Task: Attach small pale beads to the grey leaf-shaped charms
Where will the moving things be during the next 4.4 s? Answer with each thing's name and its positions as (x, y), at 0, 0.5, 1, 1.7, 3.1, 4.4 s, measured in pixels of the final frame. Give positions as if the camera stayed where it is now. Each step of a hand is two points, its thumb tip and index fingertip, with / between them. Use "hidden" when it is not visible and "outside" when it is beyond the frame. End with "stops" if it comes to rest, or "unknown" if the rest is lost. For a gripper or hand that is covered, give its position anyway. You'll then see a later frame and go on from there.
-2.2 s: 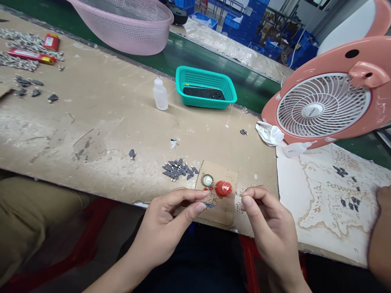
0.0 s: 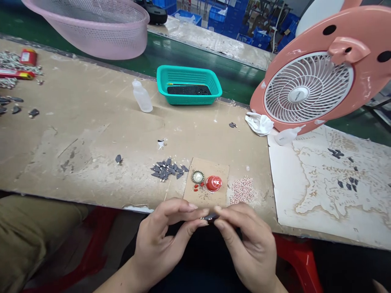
grey leaf-shaped charm: (210, 217) hidden hidden (126, 162) stops
grey leaf-shaped charm: hidden hidden hidden hidden (160, 183) (175, 199)
small pale bead: hidden hidden hidden (256, 200) (222, 183) (220, 184)
right hand: (224, 221)/(220, 211) (262, 198)/(258, 193) (259, 196)/(255, 196) (262, 204)/(258, 205) (227, 183)/(225, 189) (223, 183)/(223, 189)

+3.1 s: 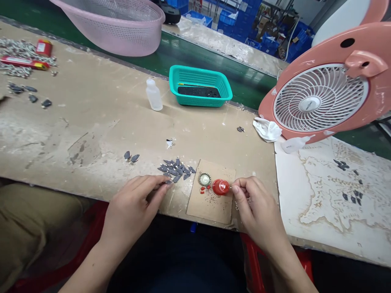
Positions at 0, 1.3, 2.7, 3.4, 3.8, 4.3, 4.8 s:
grey leaf-shaped charm: (168, 182) (186, 200) (209, 221) (209, 223) (207, 226) hidden hidden
small pale bead: (230, 187) (229, 188) (212, 221) hidden hidden hidden hidden
left hand: (167, 186)/(168, 182) (179, 200)/(183, 195) (209, 224)/(209, 209) (208, 226)/(208, 214) (204, 227)/(202, 221) unknown
right hand: (236, 187)/(233, 193) (232, 187)/(231, 193) (219, 219)/(216, 229) (219, 221)/(216, 233) (216, 226)/(211, 236) (263, 207)/(260, 201) (264, 204)/(261, 206)

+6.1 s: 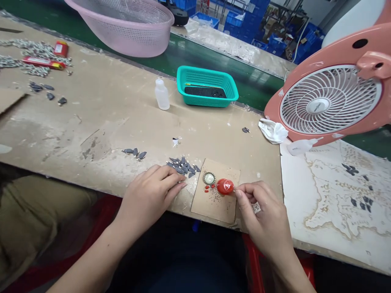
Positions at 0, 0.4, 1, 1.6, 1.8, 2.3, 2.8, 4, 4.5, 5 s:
grey leaf-shaped charm: hidden (181, 176) (198, 197) (223, 221) (223, 222) (222, 222) (223, 219) (225, 228) (176, 170) (164, 166)
small pale bead: (234, 191) (232, 186) (238, 192) (226, 220) hidden hidden hidden hidden hidden hidden
left hand: (183, 183)/(182, 181) (178, 178)/(182, 176) (194, 194)/(202, 195) (220, 219)/(222, 221) (222, 221)/(221, 226) (222, 219)/(220, 224) (222, 218)/(224, 224) (221, 226)/(224, 235) (176, 180)/(183, 174) unknown
right hand: (240, 192)/(237, 195) (236, 188)/(235, 190) (243, 192)/(241, 200) (230, 218)/(228, 224) (231, 218)/(228, 228) (231, 219)/(230, 230) (232, 220)/(228, 227) (235, 229)/(229, 233) (264, 215)/(260, 207) (270, 210)/(267, 210)

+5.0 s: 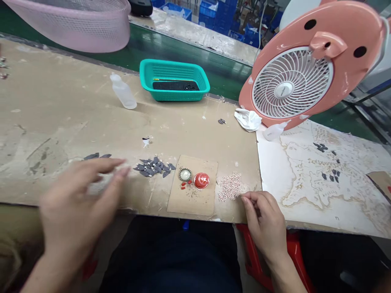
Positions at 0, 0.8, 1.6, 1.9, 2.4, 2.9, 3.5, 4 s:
grey leaf-shaped charm: (132, 170) (106, 165) stops
grey leaf-shaped charm: hidden hidden hidden hidden (136, 184) (150, 196) (183, 219) (183, 224)
small pale bead: hidden (203, 218) (212, 194) (206, 185) (206, 182) (205, 185) (191, 218) (187, 221)
right hand: (245, 199)/(243, 199) (205, 219)/(203, 220) (214, 197)/(213, 203) (211, 185)/(210, 190) (208, 181)/(210, 187) (208, 183)/(210, 191) (195, 215)/(194, 226) (193, 217)/(191, 229)

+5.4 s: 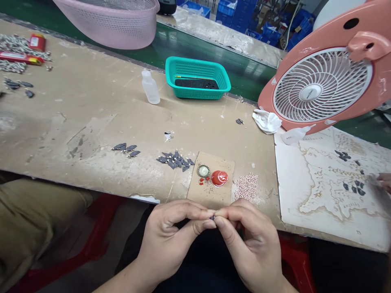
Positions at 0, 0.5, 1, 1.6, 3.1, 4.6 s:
grey leaf-shaped charm: (212, 218) (151, 157) hidden hidden hidden hidden
grey leaf-shaped charm: hidden hidden hidden hidden (143, 157) (152, 162)
small pale bead: hidden hidden hidden (248, 213) (235, 182) (225, 179)
left hand: (213, 219)/(218, 222) (152, 178)/(152, 163) unknown
right hand: (219, 218)/(215, 226) (263, 196)/(261, 190) (260, 189)/(256, 188) (252, 215)/(250, 212) (240, 184)/(239, 189) (227, 178)/(229, 185)

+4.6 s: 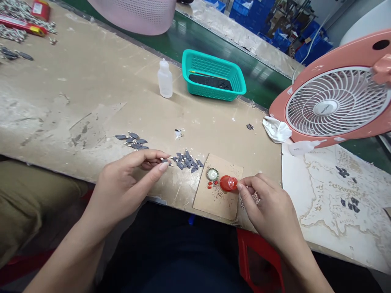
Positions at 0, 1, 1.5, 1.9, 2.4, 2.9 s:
grey leaf-shaped charm: (165, 160) (231, 216) (234, 218) (235, 219) (239, 223) (236, 225)
small pale bead: (237, 185) (238, 216) (238, 217) (238, 218) hidden hidden
left hand: (165, 166)/(168, 159) (225, 217)/(235, 210) (231, 221)/(244, 217) (233, 222)/(246, 220) (234, 224)/(251, 224) (230, 224)/(247, 228)
right hand: (240, 185)/(239, 191) (243, 215)/(240, 223) (243, 218)/(240, 222) (243, 220)/(241, 224) (245, 222)/(242, 228) (241, 222)/(237, 232)

